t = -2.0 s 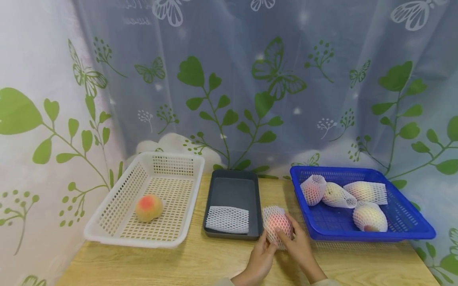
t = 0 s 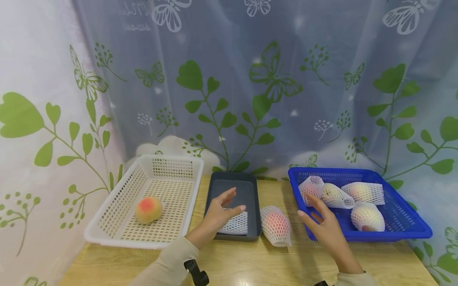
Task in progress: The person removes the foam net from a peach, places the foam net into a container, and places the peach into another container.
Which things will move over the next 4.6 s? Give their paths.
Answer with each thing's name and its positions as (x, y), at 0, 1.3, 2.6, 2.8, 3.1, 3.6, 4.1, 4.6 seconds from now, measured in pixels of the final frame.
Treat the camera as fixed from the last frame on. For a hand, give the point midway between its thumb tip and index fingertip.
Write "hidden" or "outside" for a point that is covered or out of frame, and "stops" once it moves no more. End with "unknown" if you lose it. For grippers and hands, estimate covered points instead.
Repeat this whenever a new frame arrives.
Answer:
white foam net: (276, 226) (276, 226) (276, 222) (276, 223) (276, 222) (275, 217) (275, 216) (273, 221)
left hand: (240, 194) (248, 192) (269, 211) (269, 211) (269, 212) (263, 200) (257, 197) (258, 206)
right hand: (298, 198) (284, 208) (272, 215) (273, 215) stops

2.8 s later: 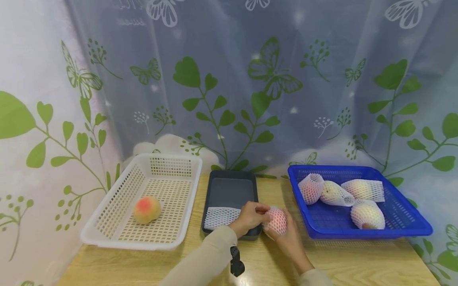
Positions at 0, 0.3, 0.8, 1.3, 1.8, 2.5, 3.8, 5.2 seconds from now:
pink peach: (276, 222) (276, 222) (277, 217) (277, 216) (275, 220) (272, 222) (265, 223) (220, 197)
white foam net: (276, 222) (276, 221) (275, 216) (275, 215) (273, 220) (274, 221) (270, 222) (263, 208)
left hand: (269, 210) (269, 211) (262, 199) (256, 196) (257, 205) (257, 211) (259, 217) (220, 191)
right hand: (273, 214) (276, 216) (275, 211) (276, 210) (275, 213) (275, 214) (273, 215) (272, 202)

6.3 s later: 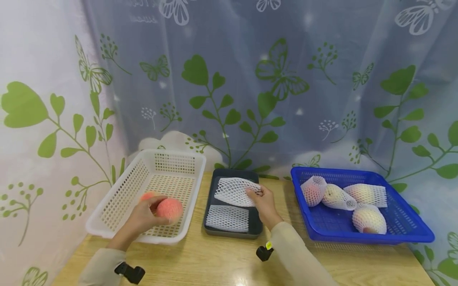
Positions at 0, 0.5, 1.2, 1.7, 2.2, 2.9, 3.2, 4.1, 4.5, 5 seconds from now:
pink peach: (170, 211) (169, 215) (169, 220) (168, 220) (169, 220) (162, 221) stops
white foam net: (236, 191) (231, 195) (228, 202) stops
left hand: (173, 205) (173, 209) (173, 214) (172, 212) (172, 211) (173, 205) (175, 201) (225, 187) (254, 190) (283, 201)
right hand: (247, 186) (242, 188) (237, 198) (237, 196) (238, 191) (243, 185) (249, 180) (312, 173) (340, 179) (364, 191)

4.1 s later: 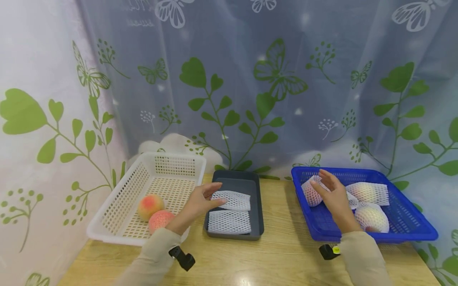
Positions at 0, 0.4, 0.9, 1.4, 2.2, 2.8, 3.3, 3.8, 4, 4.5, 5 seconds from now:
pale yellow peach in foam net: (371, 218) (371, 218) (371, 218) (371, 218) (369, 218) (368, 219) (369, 218) (372, 214) (377, 211) (381, 203) (365, 195)
left hand: (225, 189) (254, 191) (284, 201) (302, 212) (306, 214) stops
right hand: (312, 173) (341, 178) (365, 189) (366, 197) (355, 208) (355, 210) (356, 210) (359, 204) (364, 202) (367, 193) (352, 187)

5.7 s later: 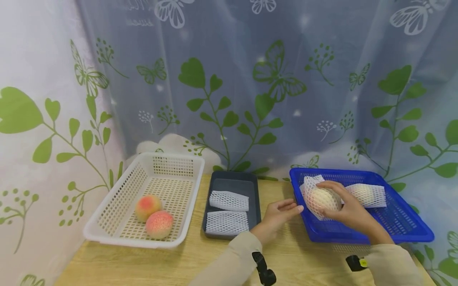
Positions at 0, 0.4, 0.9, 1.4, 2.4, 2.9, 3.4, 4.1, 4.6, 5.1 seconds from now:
pale yellow peach in foam net: (321, 199) (300, 206) (288, 209) (284, 210) (284, 228) (279, 228) stops
left hand: (294, 201) (294, 201) (285, 204) (280, 206) (274, 221) (270, 226) (271, 227) (269, 228) (261, 220) (252, 206)
right hand: (312, 195) (293, 202) (281, 203) (283, 204) (284, 220) (278, 220) (278, 220) (279, 220) (278, 216) (287, 204)

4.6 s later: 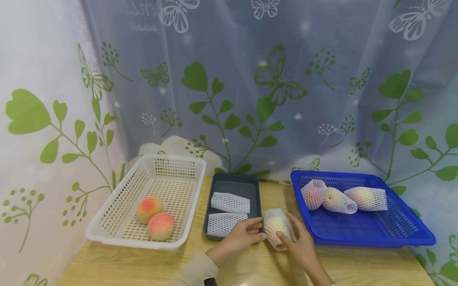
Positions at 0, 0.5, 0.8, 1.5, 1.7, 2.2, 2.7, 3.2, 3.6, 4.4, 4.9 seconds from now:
left hand: (262, 222) (253, 208) (250, 200) (245, 191) (246, 189) (249, 190) (257, 194) (266, 201) (268, 206) (269, 208) (264, 202)
right hand: (279, 218) (289, 206) (299, 203) (309, 201) (308, 202) (308, 203) (298, 207) (279, 214) (273, 219) (276, 219) (278, 216)

